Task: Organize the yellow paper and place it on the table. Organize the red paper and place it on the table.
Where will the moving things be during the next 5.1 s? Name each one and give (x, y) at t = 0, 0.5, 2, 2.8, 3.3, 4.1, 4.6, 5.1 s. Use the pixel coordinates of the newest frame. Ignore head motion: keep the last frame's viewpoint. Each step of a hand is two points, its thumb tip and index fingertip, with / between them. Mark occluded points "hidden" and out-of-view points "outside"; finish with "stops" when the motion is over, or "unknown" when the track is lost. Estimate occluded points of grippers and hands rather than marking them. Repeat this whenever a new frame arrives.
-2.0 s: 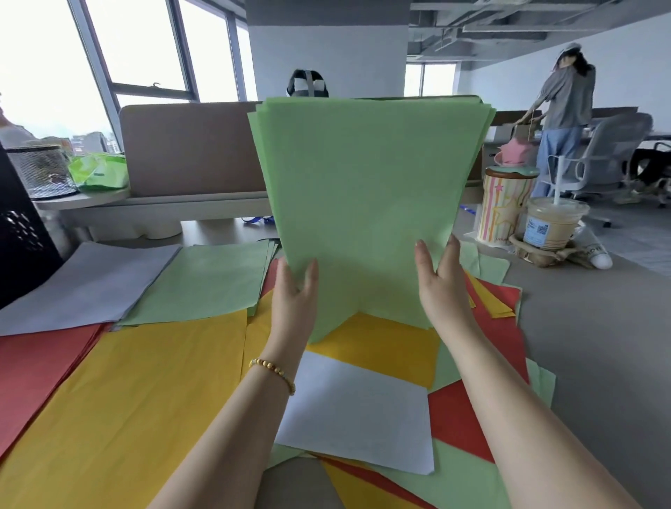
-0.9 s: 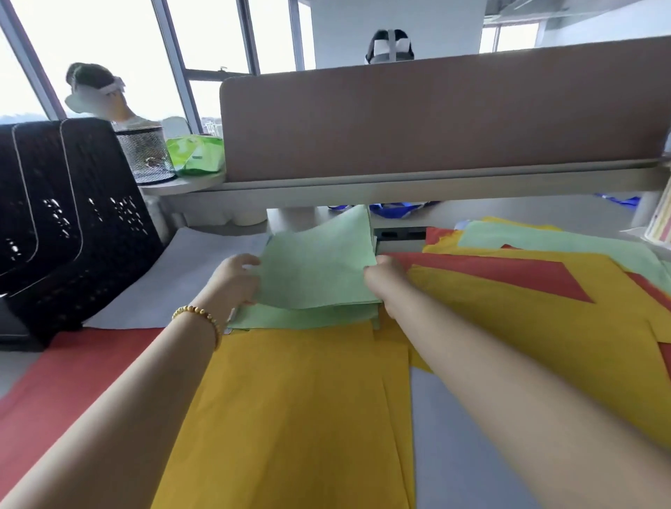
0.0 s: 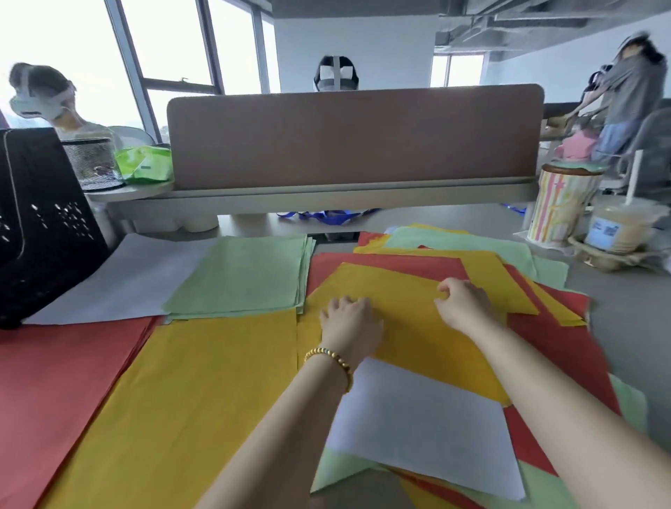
yellow paper: (409, 320) (426, 325) (234, 382) (170, 395) stops
red paper sheets: (398, 267) (398, 267) (398, 267) (398, 267) (406, 286) (415, 302) (407, 307) (425, 331)
left hand: (376, 318)/(364, 308) (436, 339)/(412, 301) (141, 365)/(145, 304) (324, 329)/(316, 310) (379, 308)/(379, 306) (392, 284)/(399, 293) (360, 305)/(353, 296) (365, 313)/(366, 303)
right hand: (438, 295)/(440, 285) (461, 288)/(483, 280) (307, 349)/(316, 334) (398, 315)/(386, 308) (435, 321)/(432, 310) (400, 315)/(415, 334) (486, 286)/(483, 292) (498, 282)/(497, 299)

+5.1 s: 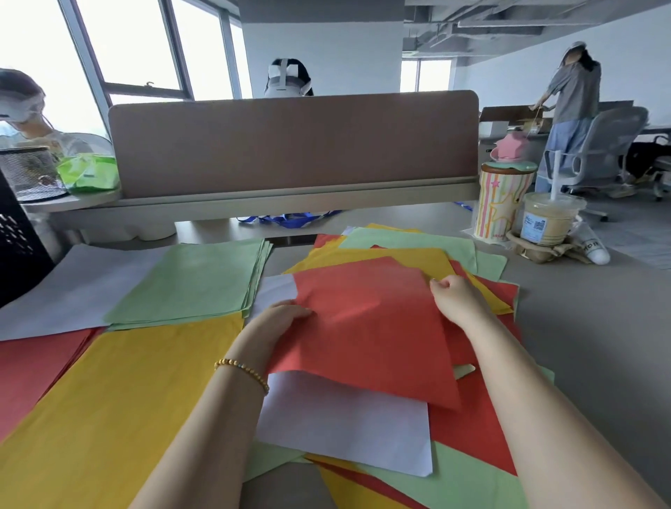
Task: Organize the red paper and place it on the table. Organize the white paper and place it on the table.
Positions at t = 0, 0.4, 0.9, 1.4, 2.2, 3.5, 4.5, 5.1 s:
red paper sheets: (367, 327) (376, 323) (368, 298) (221, 314) outside (18, 377) stops
white paper sheets: (348, 420) (348, 420) (348, 420) (348, 420) (348, 420) (348, 420) (356, 353) (378, 261)
left hand: (309, 314)/(311, 304) (314, 306)/(311, 312) (308, 280)/(320, 277) (167, 333)/(174, 307) outside (351, 328)/(329, 304) (336, 300)/(322, 285) (324, 270)/(358, 339)
right hand: (434, 277)/(436, 293) (427, 286)/(434, 306) (410, 279)/(424, 290) (296, 290)/(289, 299) outside (404, 295)/(418, 294) (390, 310)/(389, 300) (455, 273)/(454, 269)

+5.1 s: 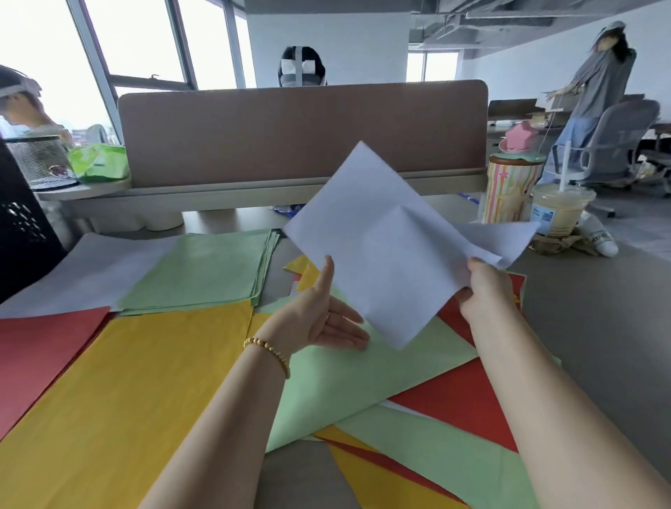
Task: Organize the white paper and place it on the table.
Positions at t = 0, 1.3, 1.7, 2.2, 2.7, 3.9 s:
white paper sheets: (388, 247) (362, 266) (361, 264) (382, 328) (369, 295) (249, 210)
left hand: (333, 257)/(366, 326) (323, 298)/(331, 287) (320, 307)/(325, 287) (311, 263)/(334, 300) (316, 284)/(316, 255) (199, 216)/(209, 229)
right hand: (462, 262)/(461, 259) (409, 282)/(399, 274) (441, 230)/(405, 247) (429, 291)/(417, 287) (410, 280)/(402, 285) (311, 207)/(316, 225)

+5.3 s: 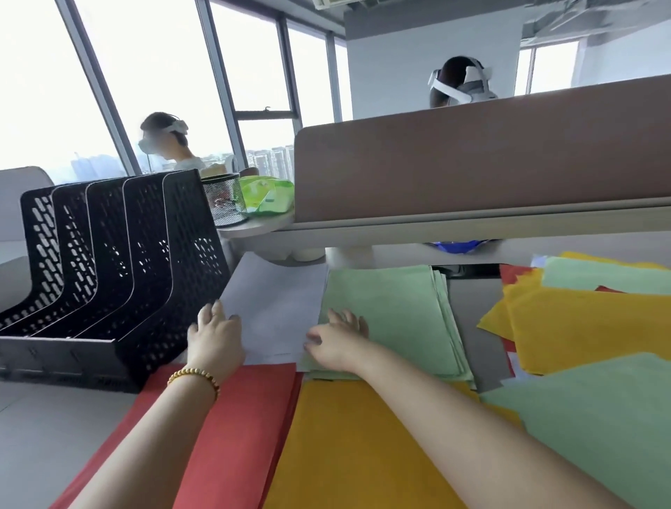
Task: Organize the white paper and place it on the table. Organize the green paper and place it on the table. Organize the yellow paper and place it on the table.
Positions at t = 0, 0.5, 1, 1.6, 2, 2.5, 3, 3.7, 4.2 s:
green paper sheets: (598, 420) (598, 420) (653, 472) outside (635, 346) (538, 390) (405, 308) (381, 326) (381, 326)
left hand: (230, 341)/(236, 323) (511, 371)/(501, 342) (626, 415)/(579, 392) outside (562, 360)/(549, 324) (456, 307)/(474, 322) (338, 321)/(350, 292) (427, 341)/(427, 312) (576, 389)/(538, 366)
right hand: (307, 339)/(306, 332) (550, 366)/(522, 345) outside outside outside (615, 378)/(599, 371) (455, 286)/(464, 285) (533, 346)/(526, 331) (663, 383)/(670, 348)

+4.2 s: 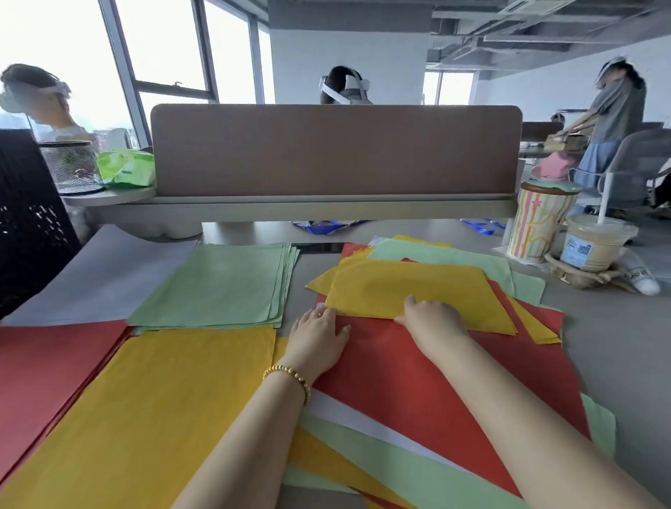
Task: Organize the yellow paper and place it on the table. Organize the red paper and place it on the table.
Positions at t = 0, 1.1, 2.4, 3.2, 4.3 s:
yellow paper: (414, 292) (369, 370) (152, 431) stops
red paper sheets: (440, 383) (440, 383) (440, 383) (453, 350) (400, 293)
left hand: (348, 322)/(335, 310) (300, 343)/(305, 342) (221, 356)/(217, 318) (355, 341)/(322, 347) (335, 312)/(329, 296)
right hand: (403, 315)/(415, 292) (439, 329)/(430, 303) (330, 354)/(329, 379) (376, 356)/(377, 346) (401, 321)/(409, 309)

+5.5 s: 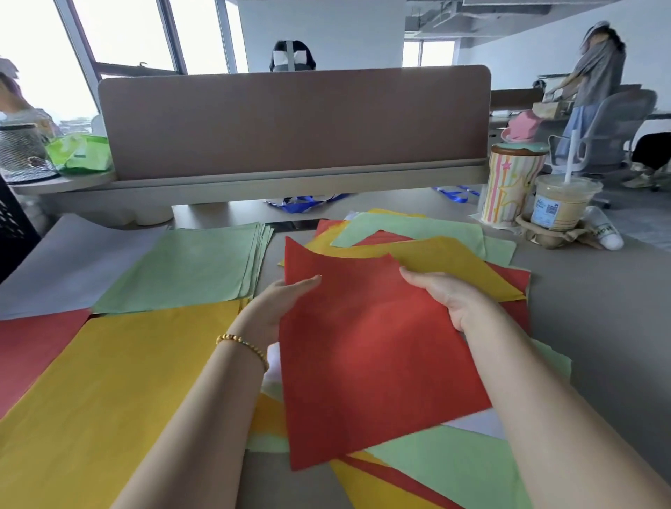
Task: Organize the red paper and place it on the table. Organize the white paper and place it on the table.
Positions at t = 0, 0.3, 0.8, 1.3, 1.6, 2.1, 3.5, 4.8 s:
red paper sheets: (372, 352) (364, 314) (224, 301) outside outside outside stops
white paper sheets: (477, 423) (477, 423) (477, 423) (477, 423) (477, 423) (477, 423) (417, 338) (270, 242)
left hand: (322, 280)/(323, 290) (309, 282)/(312, 287) (127, 296)/(134, 286) outside outside outside (278, 275)/(290, 268) (255, 264)/(267, 248)
right hand: (391, 267)/(396, 277) (406, 267)/(398, 268) (279, 276)/(268, 282) outside/(37, 326) outside (37, 373)/(50, 354) (354, 330)/(343, 322) (398, 238)/(366, 259)

